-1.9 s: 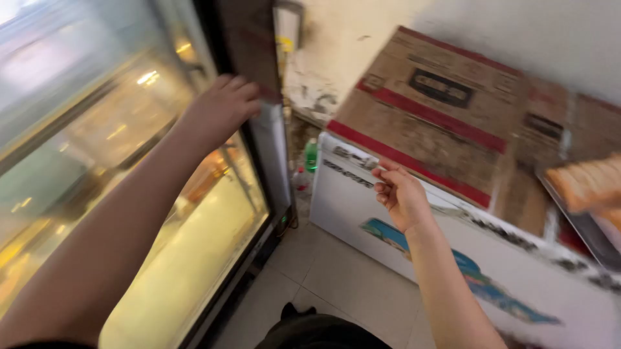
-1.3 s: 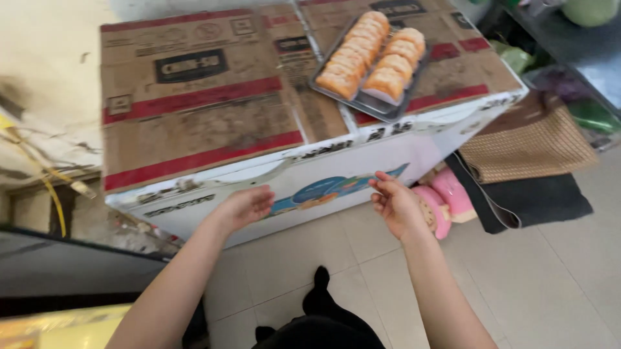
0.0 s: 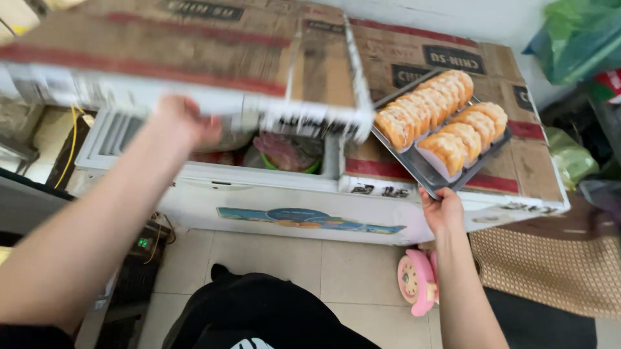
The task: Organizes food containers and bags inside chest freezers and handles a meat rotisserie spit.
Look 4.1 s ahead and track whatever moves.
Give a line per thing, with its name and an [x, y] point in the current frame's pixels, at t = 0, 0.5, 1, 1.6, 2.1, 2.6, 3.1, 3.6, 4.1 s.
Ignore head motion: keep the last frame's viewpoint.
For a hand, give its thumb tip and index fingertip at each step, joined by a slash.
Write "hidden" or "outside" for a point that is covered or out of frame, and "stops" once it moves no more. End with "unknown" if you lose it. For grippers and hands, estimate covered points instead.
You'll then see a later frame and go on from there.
metal tray of pastries: [440, 129] [408, 115] [399, 104] stops
pink plastic bag of greens: [286, 151] [286, 151] [286, 151] [293, 148] [282, 126] [262, 117] [256, 103] [237, 121] [219, 90]
right hand: [436, 190]/[433, 184] [389, 168]/[387, 166] [358, 153]/[364, 155] [308, 163]/[315, 160] [270, 147]/[288, 122] [324, 108]/[322, 108] [331, 121]/[335, 110] [240, 92]/[242, 71] [252, 104]/[259, 92]

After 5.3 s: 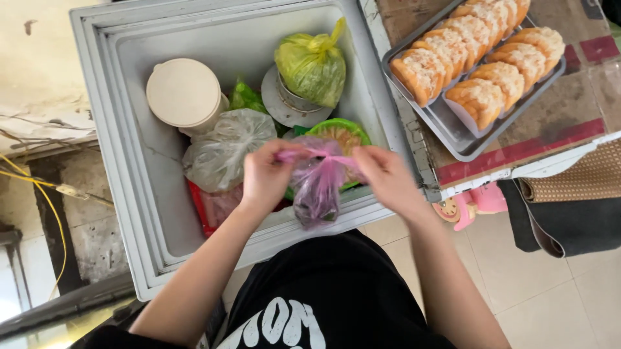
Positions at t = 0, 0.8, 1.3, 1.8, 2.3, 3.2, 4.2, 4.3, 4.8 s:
pink plastic bag of greens: [317, 182] [347, 170] [328, 158] [381, 176] outside [580, 119] stops
clear plastic bag of food: [227, 148] [227, 148] [227, 148] [227, 148] [227, 148] [238, 151] [231, 145] [238, 136] [238, 136]
left hand: [293, 156]/[301, 152] [309, 158]/[354, 171] [319, 177]/[315, 171] [357, 197]/[358, 190] [340, 183]/[338, 177] [270, 177]/[255, 166] [251, 171]/[249, 169] [268, 138]/[267, 138] [321, 58]/[311, 47]
right hand: [354, 153]/[349, 163] [402, 136]/[387, 150] [358, 154]/[366, 140] [411, 184]/[422, 171] [616, 146]/outside [399, 168]/[390, 162] [395, 157]/[397, 159] stops

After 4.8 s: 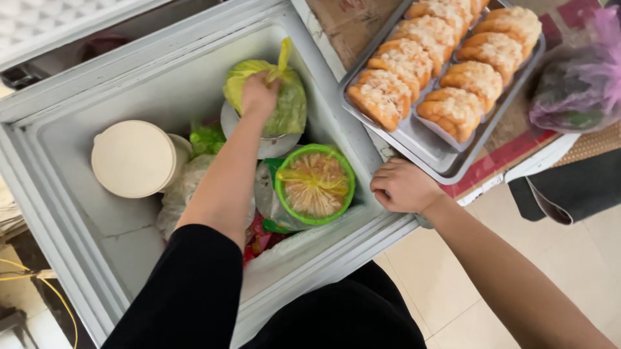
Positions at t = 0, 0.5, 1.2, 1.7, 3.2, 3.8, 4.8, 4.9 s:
metal tray of pastries: [443, 78] [443, 78] [443, 78] [439, 74] [215, 190] [239, 195] [266, 151] [266, 146]
knotted yellow bag of vegetables: [267, 97] [224, 87] [183, 124] stops
left hand: [277, 81]/[264, 70] [162, 57]/[176, 48] [280, 156]/[274, 142] [369, 125]/[359, 115] [89, 183]/[100, 178] [91, 166]/[141, 160] [208, 141]/[222, 161] [209, 139]/[223, 158]
right hand: [377, 189]/[379, 191] [379, 187]/[380, 189] [374, 191]/[379, 191] [371, 190]/[378, 190] [361, 171]/[330, 175] [353, 180]/[319, 184] [359, 206]/[347, 203] [357, 206]/[346, 203]

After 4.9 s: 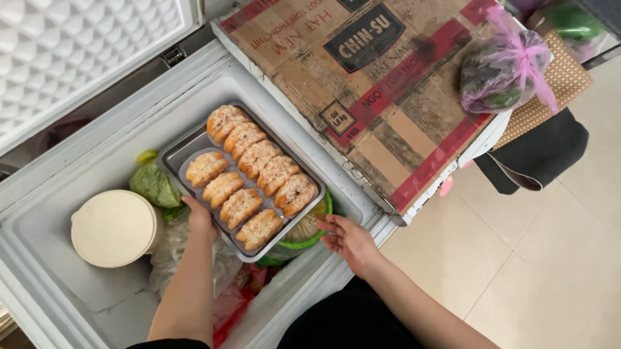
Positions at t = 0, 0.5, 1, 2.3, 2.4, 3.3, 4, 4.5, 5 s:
cardboard-covered freezer lid: [78, 53] [78, 53] [78, 53] [233, 245] [249, 250] stops
metal tray of pastries: [242, 181] [244, 182] [252, 231] hidden hidden hidden hidden hidden hidden
left hand: [186, 187]/[204, 203] [207, 197]/[193, 193] [37, 87]/[34, 48] [262, 334]/[266, 316] [266, 310]/[265, 297] [609, 240]/[613, 250] outside outside outside
right hand: [338, 217]/[328, 217] [319, 202]/[311, 204] [265, 152]/[256, 149] [511, 215]/[498, 210] [526, 226]/[514, 226] outside outside outside outside

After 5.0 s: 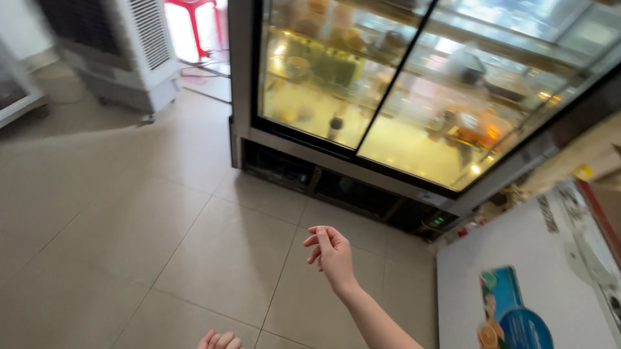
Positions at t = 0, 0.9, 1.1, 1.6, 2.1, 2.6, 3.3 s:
left hand: [213, 330]/[209, 345] [380, 335]/[363, 338] outside outside outside outside outside
right hand: [321, 230]/[308, 232] outside outside outside outside unknown

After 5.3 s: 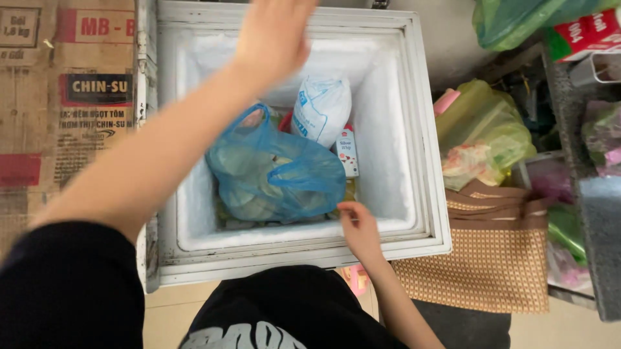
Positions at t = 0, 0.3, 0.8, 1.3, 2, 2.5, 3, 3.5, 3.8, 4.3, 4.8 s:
blue plastic bag of food: [275, 174] [275, 174] [275, 174] [281, 180] [280, 179] [279, 176] [293, 180] outside hidden hidden hidden
left hand: [299, 35]/outside [266, 128]/[255, 84] [265, 86]/[234, 39] [260, 138]/[257, 115] [254, 129]/[249, 99] [247, 145]/[235, 137] [238, 118]/[229, 109] outside unknown
right hand: [344, 215]/[338, 208] [325, 164]/[342, 138] outside outside [349, 8]/outside [299, 197]/[297, 179] [348, 112]/[347, 120] unknown

